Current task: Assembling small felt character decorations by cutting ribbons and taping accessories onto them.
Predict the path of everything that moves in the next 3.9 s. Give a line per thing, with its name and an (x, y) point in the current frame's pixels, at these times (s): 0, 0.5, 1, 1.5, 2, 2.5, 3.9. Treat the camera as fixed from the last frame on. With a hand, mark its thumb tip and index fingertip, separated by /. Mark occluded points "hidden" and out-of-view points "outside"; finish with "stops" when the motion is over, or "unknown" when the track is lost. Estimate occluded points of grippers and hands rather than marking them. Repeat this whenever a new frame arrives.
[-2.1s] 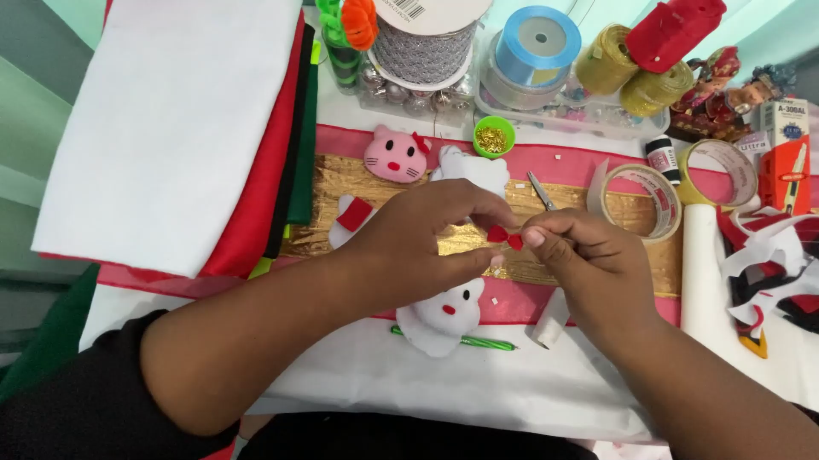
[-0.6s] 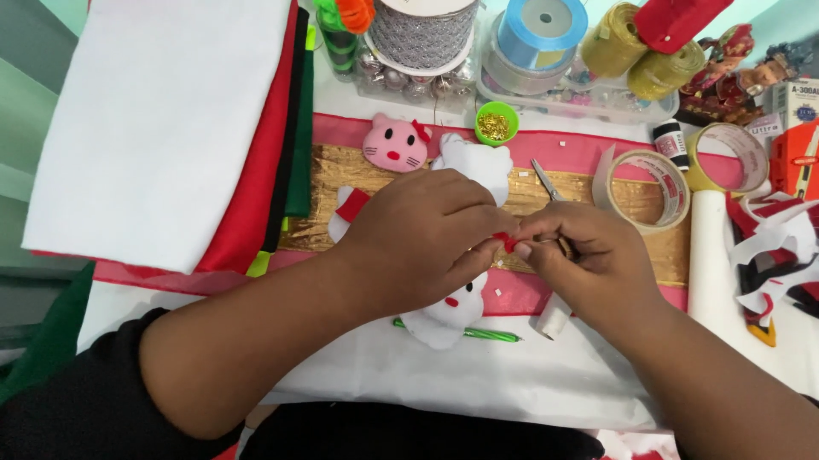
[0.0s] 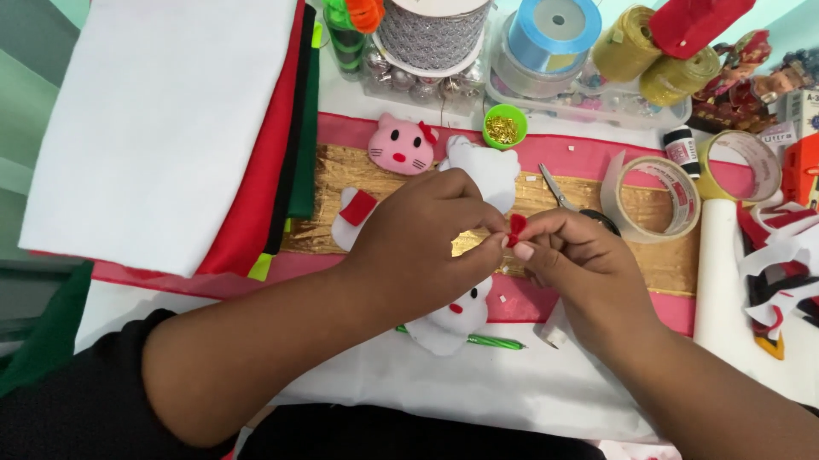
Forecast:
small red ribbon bow: (514, 231) (517, 243) (512, 239) (514, 228) (522, 234) (501, 206) (491, 191)
black-handled scissors: (568, 207) (568, 207) (568, 207) (568, 207) (568, 207) (570, 215) (524, 250)
left hand: (498, 237)/(504, 234) (497, 246)/(495, 252) (498, 249)/(492, 254) (498, 230)/(500, 231) (509, 243)/(507, 234) (484, 209)/(477, 219) (473, 194)/(465, 203)
right hand: (522, 249)/(520, 245) (522, 252)/(520, 252) (516, 251)/(521, 251) (519, 243)/(525, 243) (509, 248)/(511, 250) (572, 246)/(590, 211) (529, 301)/(518, 238)

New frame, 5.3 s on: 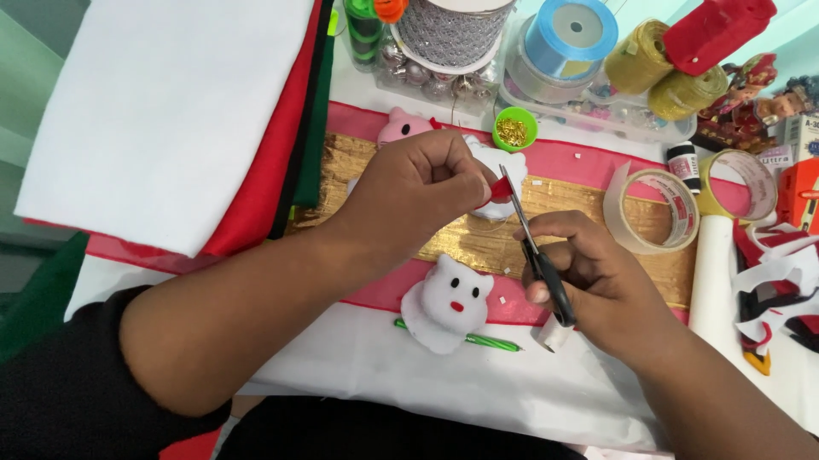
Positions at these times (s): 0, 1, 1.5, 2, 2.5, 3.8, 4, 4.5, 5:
small red ribbon bow: (499, 190) (502, 212) (499, 226) (506, 235) (509, 245) (535, 232) (519, 240) (525, 242) (511, 237)
black-handled scissors: (531, 245) (567, 216) (567, 207) (558, 226) (564, 204) stops
left hand: (479, 188)/(466, 198) (484, 210)/(472, 220) (479, 226)/(468, 233) (497, 220)/(498, 231) (506, 227)/(510, 236) (521, 244)/(521, 226) (519, 242)/(519, 242) (522, 234)/(516, 247) (509, 228)/(512, 229)
right hand: (528, 289)/(528, 238) (567, 243)/(586, 204) (571, 241)/(577, 190) (567, 235)/(565, 202) (530, 255)/(528, 233) (545, 245)/(546, 248) (531, 253)/(532, 253) (520, 265)/(518, 237) (555, 243)/(549, 241)

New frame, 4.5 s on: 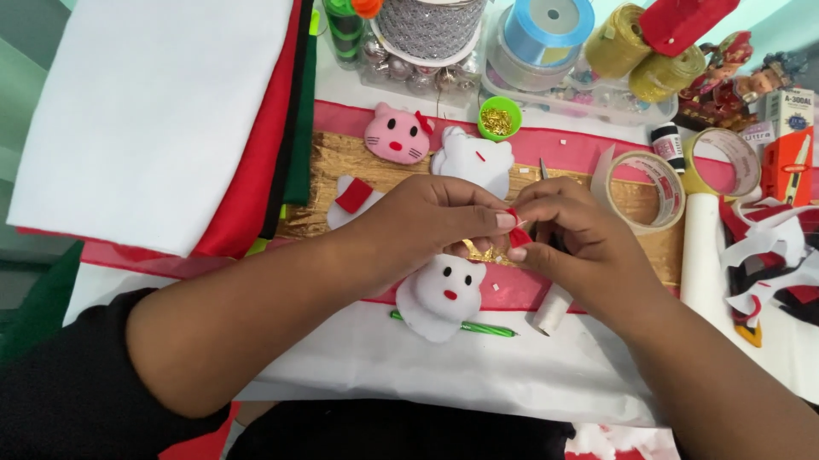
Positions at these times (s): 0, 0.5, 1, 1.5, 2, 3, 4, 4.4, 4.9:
small red ribbon bow: (516, 229) (502, 224) (484, 216) (469, 201) (460, 193) (478, 210) (476, 204) (477, 194) (494, 222)
black-handled scissors: (544, 174) (544, 174) (554, 216) (576, 200) (527, 244) (525, 257) (521, 244) (559, 223) (538, 210)
left hand: (511, 220)/(507, 233) (499, 215)/(502, 216) (473, 202)/(486, 205) (458, 183)/(471, 191) (451, 174)/(458, 180) (473, 189)/(481, 195) (472, 187)/(496, 184) (467, 189)/(494, 177) (479, 213)/(496, 206)
right hand: (513, 252)/(509, 225) (545, 228)/(539, 226) (560, 251)/(581, 213) (599, 239)/(590, 191) (534, 303)/(525, 251) (528, 310)/(517, 254) (518, 300)/(517, 245) (548, 278)/(547, 220) (549, 245)/(544, 211)

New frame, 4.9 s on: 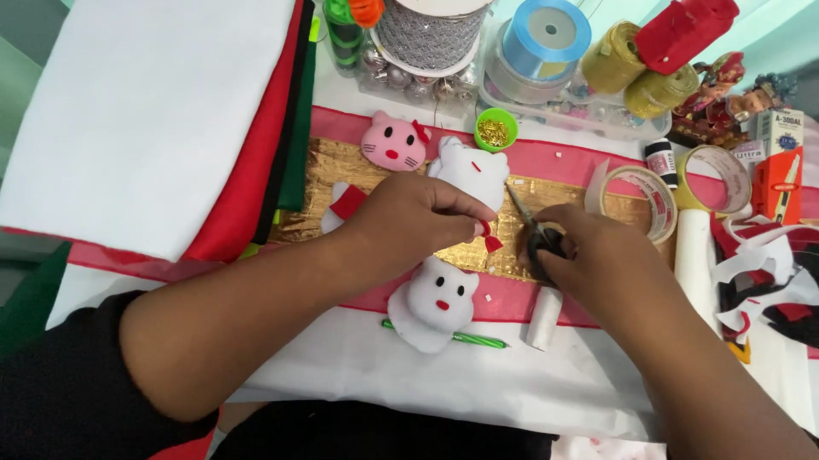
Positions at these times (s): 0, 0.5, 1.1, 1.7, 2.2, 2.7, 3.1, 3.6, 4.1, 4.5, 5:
small red ribbon bow: (490, 238) (504, 244) (532, 226) (499, 252) (484, 256) (473, 240) stops
black-handled scissors: (534, 226) (531, 226) (531, 226) (531, 226) (531, 226) (532, 229) (532, 231) (574, 230) (545, 242) (545, 245) (551, 253)
white double-sided tape roll: (632, 204) (632, 204) (632, 204) (632, 204) (635, 201) (528, 214) (472, 142) (475, 168) (475, 169) (484, 174) (487, 178)
left hand: (475, 228)/(492, 221) (493, 236)/(504, 223) (458, 244)/(479, 235) (479, 251)/(484, 246) (465, 244)/(460, 266) (516, 246)/(498, 234) (468, 183)/(476, 189) (477, 190)/(453, 215) (491, 208)/(463, 234) (495, 216)/(467, 238) (495, 217)/(468, 239)
right hand: (544, 260)/(539, 226) (517, 257)/(512, 257) (552, 231)/(550, 237) (521, 259)/(513, 252) (608, 212)/(619, 243) (523, 279)/(519, 265) (547, 262)/(554, 217) (579, 267)/(588, 214) (561, 299)/(562, 235) (566, 302)/(562, 238) (562, 305)/(560, 244)

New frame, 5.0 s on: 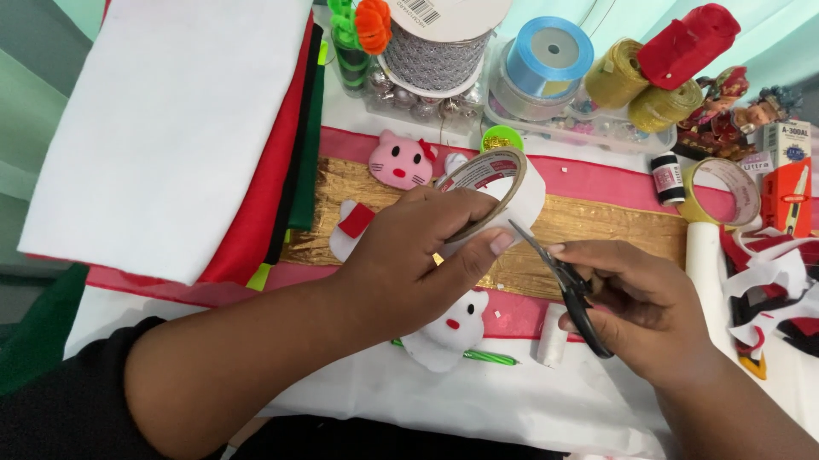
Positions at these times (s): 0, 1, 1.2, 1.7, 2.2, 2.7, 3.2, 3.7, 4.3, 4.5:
black-handled scissors: (557, 267) (558, 266) (559, 264) (548, 248) (596, 203) (585, 231) stops
white double-sided tape roll: (491, 199) (493, 196) (491, 197) (488, 194) (484, 193) (501, 228) (511, 243) (541, 263) (615, 182) (611, 185)
left hand: (500, 235)/(473, 256) (501, 240)/(481, 256) (501, 238)/(476, 252) (497, 224)/(466, 245) (488, 217)/(487, 215) (513, 273)/(519, 249) (524, 293)/(503, 281) (526, 291)/(538, 260) (469, 253)/(476, 240) (468, 256)/(452, 261)
right hand: (569, 318)/(566, 257) (576, 311)/(564, 255) (585, 308)/(567, 253) (573, 284)/(563, 236) (595, 225)/(603, 198) (579, 266)/(585, 247) (556, 261)/(564, 261) (566, 282)/(580, 238) (645, 171)/(681, 136) (636, 177)/(665, 142)

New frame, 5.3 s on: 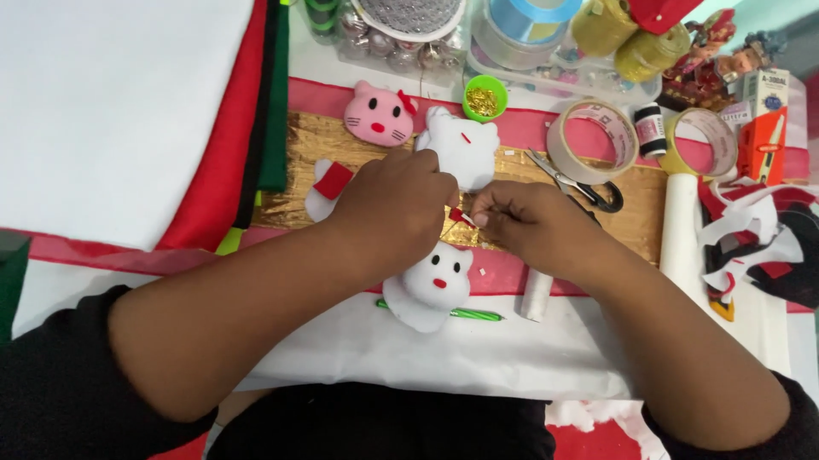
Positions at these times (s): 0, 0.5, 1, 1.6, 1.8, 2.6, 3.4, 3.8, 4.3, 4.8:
small red ribbon bow: (459, 216) (469, 223) (472, 220) (472, 220) (472, 220) (472, 220) (489, 220) (494, 225) (461, 218) (438, 212)
thin white tape strip: (468, 220) (469, 217) (471, 201) (489, 199) (498, 198) (494, 200) (498, 171) (505, 164) (510, 153) (514, 153)
left hand: (434, 200)/(445, 197) (457, 200)/(449, 209) (460, 197)/(454, 206) (473, 198)/(474, 192) (457, 200)/(464, 195) (469, 199)/(478, 197) (469, 208)/(467, 204) (476, 195)/(473, 214) (442, 178)/(462, 181) (417, 201)/(439, 212)
right hand: (485, 220)/(474, 222) (489, 218)/(473, 222) (490, 206)/(475, 209) (499, 201)/(494, 206) (507, 204)/(505, 208) (514, 202)/(510, 195) (507, 216)/(501, 179) (514, 224)/(512, 177) (513, 215)/(517, 162) (523, 209)/(524, 164)

